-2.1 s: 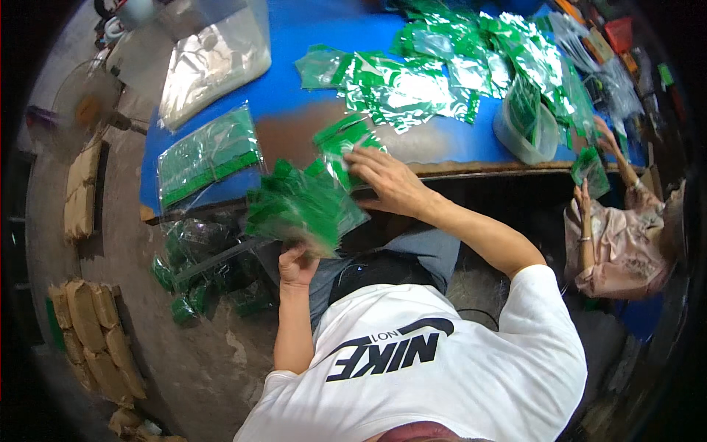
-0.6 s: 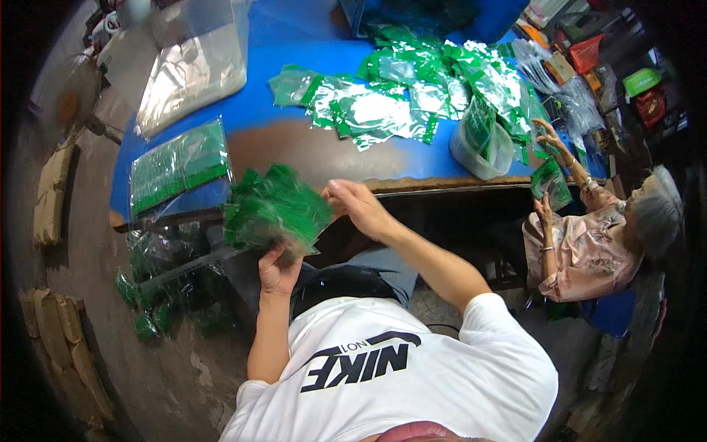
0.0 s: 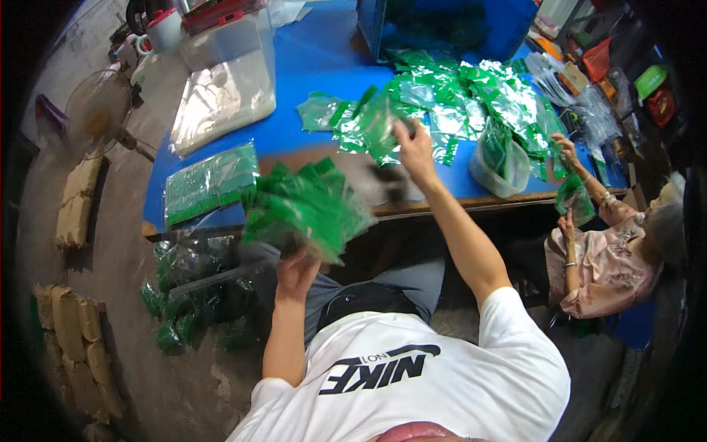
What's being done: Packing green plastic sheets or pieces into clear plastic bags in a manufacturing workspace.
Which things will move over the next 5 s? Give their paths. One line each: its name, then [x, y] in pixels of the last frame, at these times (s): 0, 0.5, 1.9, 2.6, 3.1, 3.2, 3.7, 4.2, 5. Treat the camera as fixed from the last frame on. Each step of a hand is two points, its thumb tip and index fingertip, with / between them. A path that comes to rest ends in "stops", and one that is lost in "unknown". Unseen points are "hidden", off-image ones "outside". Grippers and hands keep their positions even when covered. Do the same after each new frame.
stack of green plastic pouches: [304, 208] [312, 155] [336, 157] [335, 187] [354, 199] [369, 178] [376, 181] [368, 179] [283, 177]
left hand: [301, 250]/[300, 224] [325, 189]/[312, 158] [343, 194]/[327, 154] [344, 218]/[323, 169] [366, 238]/[359, 193] [369, 226]/[351, 183] [368, 219]/[329, 182] [361, 217]/[342, 185] [296, 258]/[268, 207]
right hand: [387, 129]/[395, 126] [335, 191]/[343, 137] [344, 202]/[349, 141] [369, 162]/[358, 176] [399, 197]/[390, 200] [388, 197]/[395, 180] [382, 206]/[386, 184] [381, 195]/[371, 190] [324, 193]/[328, 147]

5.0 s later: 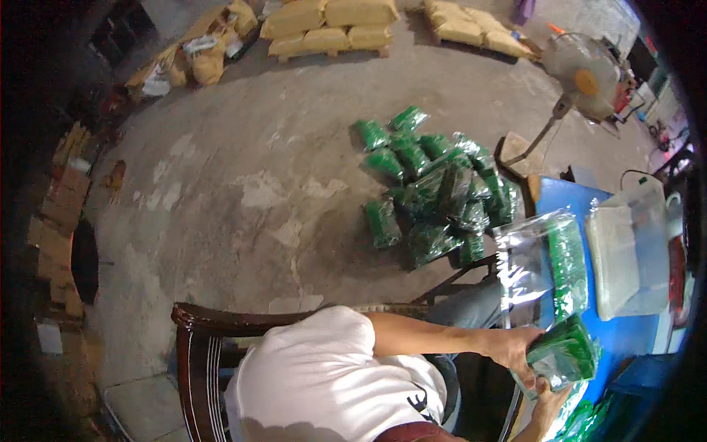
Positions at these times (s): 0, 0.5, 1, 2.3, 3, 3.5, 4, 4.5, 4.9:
stack of green plastic pouches: [563, 354] [562, 309] hidden [555, 414] [516, 412] [520, 397] [565, 380] [558, 398] [569, 407]
clear bag of green pouches: [555, 269] [555, 269] [555, 269] [555, 269] [555, 269] [555, 269] [555, 269] [555, 265] [559, 298]
left hand: [523, 391]/[554, 356] [528, 350]/[551, 309] [394, 386]/[431, 343] [528, 430]/[549, 413] [494, 416]/[518, 407] [510, 401]/[538, 360] [498, 293]/[530, 305] [508, 258]/[517, 260] [535, 342]/[538, 339]
right hand: [539, 377]/[564, 369] [548, 340]/[573, 321] [503, 197]/[520, 174] [529, 423]/[546, 421] [504, 416]/[483, 392] [504, 408]/[537, 395] [541, 384]/[570, 405] [548, 399]/[562, 417] [556, 418]/[565, 415]

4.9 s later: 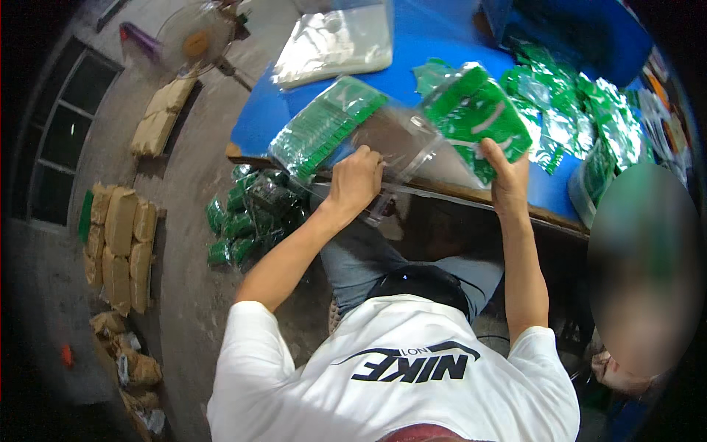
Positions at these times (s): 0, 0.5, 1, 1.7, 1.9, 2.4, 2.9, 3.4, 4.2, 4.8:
stack of green plastic pouches: [477, 119] [440, 135] [353, 121] [355, 125] [356, 132] [371, 133] [322, 114] stops
stack of green plastic pouches: [598, 171] [598, 171] [598, 171] [598, 171] [598, 171] [598, 171] [602, 176] [547, 124] [445, 125] [463, 172]
clear bag of green pouches: [335, 130] [340, 130] [345, 124] [353, 135] [357, 137] [368, 138] [324, 122] stops
left hand: [379, 164]/[376, 160] [392, 136]/[388, 135] [404, 114]/[396, 109] [303, 105]/[315, 102] [314, 106]/[323, 100] [348, 145]/[349, 99] [388, 151]/[391, 109] [409, 149]/[366, 74] [441, 165]/[429, 112] [437, 175]/[440, 139]
right hand: [484, 143]/[500, 119] [436, 139]/[436, 138] [368, 117]/[368, 116] [365, 114]/[399, 111] [363, 142]/[396, 113] [413, 125]/[419, 109] [594, 175]/[622, 182] [559, 130]/[557, 123] [438, 165]/[457, 113] [488, 140]/[463, 148]

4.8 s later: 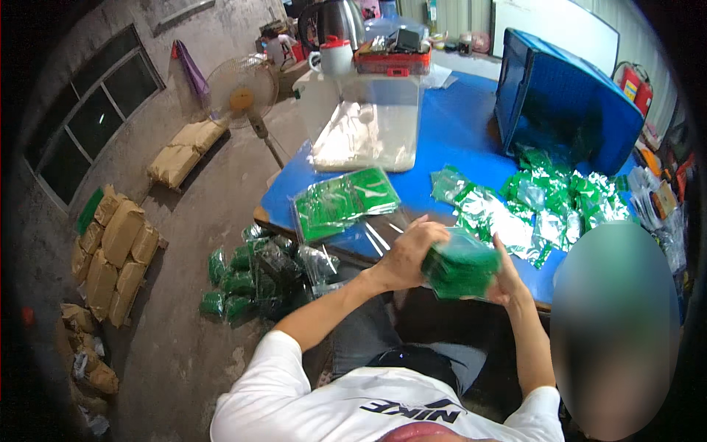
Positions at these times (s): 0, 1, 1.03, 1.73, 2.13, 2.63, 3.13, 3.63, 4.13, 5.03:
stack of green plastic pouches: [461, 265] [425, 291] [421, 290] [397, 288] [386, 355] [396, 378] [399, 320] [417, 302] [377, 265] [378, 255]
clear bag of green pouches: [346, 207] [346, 207] [346, 207] [346, 207] [346, 207] [346, 207] [346, 207] [346, 207] [354, 205] [365, 219]
left hand: [439, 267]/[446, 237] [344, 257]/[369, 225] [343, 255]/[367, 225] [358, 242]/[368, 235] [369, 306]/[420, 316] [368, 316]/[419, 323] [368, 296]/[387, 285] [360, 259]/[372, 229] [362, 221]/[359, 217] [399, 227]/[398, 223]
right hand: [484, 239]/[463, 246] [446, 275]/[431, 272] [442, 273]/[428, 271] [400, 288]/[413, 256] [454, 289]/[430, 292] [457, 302]/[411, 320] [393, 328]/[415, 296] [432, 286]/[422, 286] [392, 249]/[383, 253] [388, 226]/[377, 229]

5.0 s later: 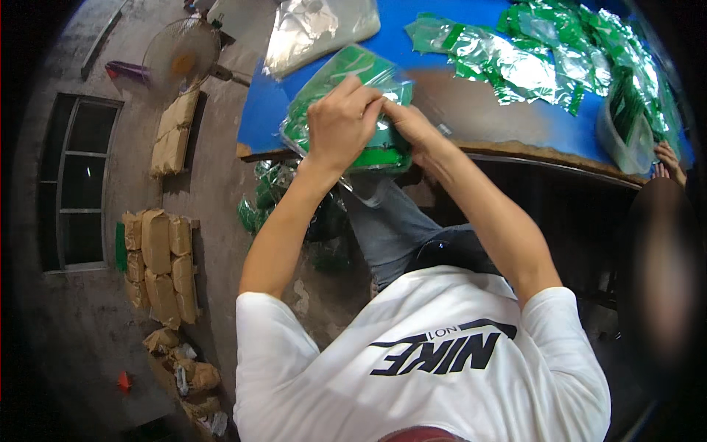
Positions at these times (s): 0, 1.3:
stack of green plastic pouches: [378, 138] [354, 103]
left hand: [379, 98]/[376, 95] [409, 59]/[401, 61]
right hand: [370, 102]/[362, 111] [402, 51]/[371, 63]

